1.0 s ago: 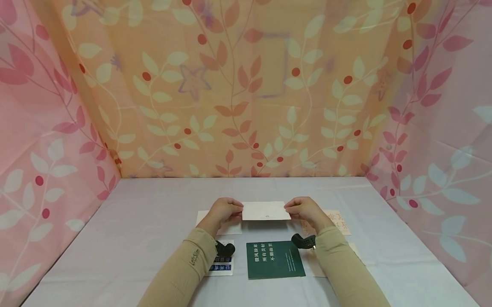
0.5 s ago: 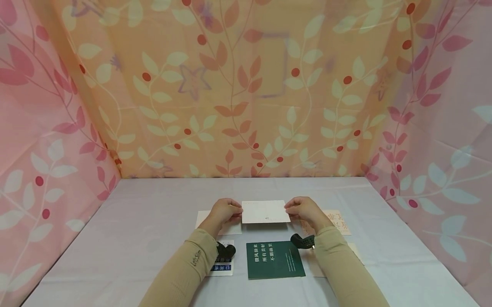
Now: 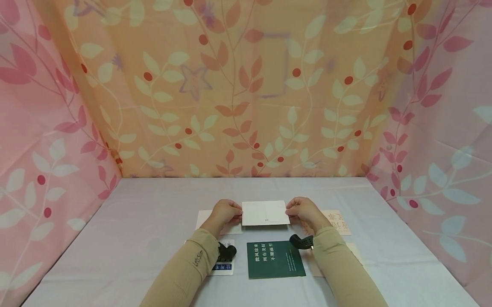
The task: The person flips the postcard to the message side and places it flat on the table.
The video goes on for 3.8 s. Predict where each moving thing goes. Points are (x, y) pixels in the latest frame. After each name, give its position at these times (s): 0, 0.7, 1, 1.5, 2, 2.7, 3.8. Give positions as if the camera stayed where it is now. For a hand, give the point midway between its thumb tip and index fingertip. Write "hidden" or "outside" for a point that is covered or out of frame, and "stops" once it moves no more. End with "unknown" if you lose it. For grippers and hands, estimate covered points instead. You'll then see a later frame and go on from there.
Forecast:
left hand: (241, 213) (242, 216) (242, 216) (242, 217) (242, 217) (246, 211) (269, 211)
right hand: (286, 212) (287, 217) (286, 217) (286, 218) (287, 219) (293, 214) (323, 211)

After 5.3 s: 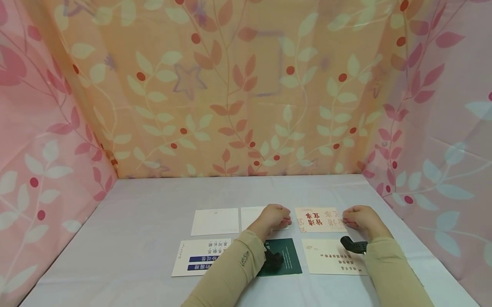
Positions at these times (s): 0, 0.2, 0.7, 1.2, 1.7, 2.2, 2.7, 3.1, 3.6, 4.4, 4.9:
pale pink postcard with large red characters: (321, 219) (321, 219) (315, 220) (314, 219) (315, 219) (316, 217) (316, 216) (314, 215) (315, 213) (312, 210) (313, 207)
right hand: (344, 217) (343, 218) (339, 217) (338, 218) (339, 218) (339, 218) (339, 217) (338, 219) (335, 218) (334, 214) (336, 210)

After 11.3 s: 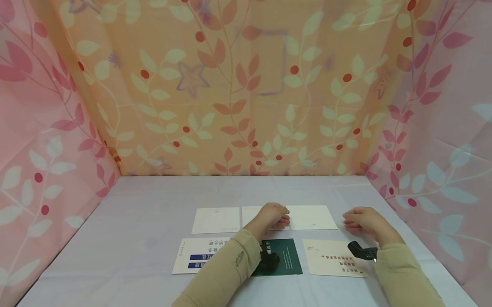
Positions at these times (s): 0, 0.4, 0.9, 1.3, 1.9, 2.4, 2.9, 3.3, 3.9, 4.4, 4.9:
left hand: (288, 213) (293, 221) (298, 233) stops
right hand: (345, 219) (354, 228) (361, 243) (365, 246) (360, 246) (357, 246) stops

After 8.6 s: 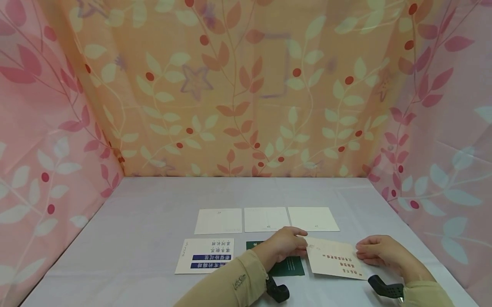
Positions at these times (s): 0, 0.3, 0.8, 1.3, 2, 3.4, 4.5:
cream postcard with small red text: (336, 258) (336, 259) (332, 256) (331, 251) (328, 237) (328, 232) (328, 233)
right hand: (357, 249) (357, 249) (355, 249) (353, 249) (353, 239) (354, 231) (355, 231)

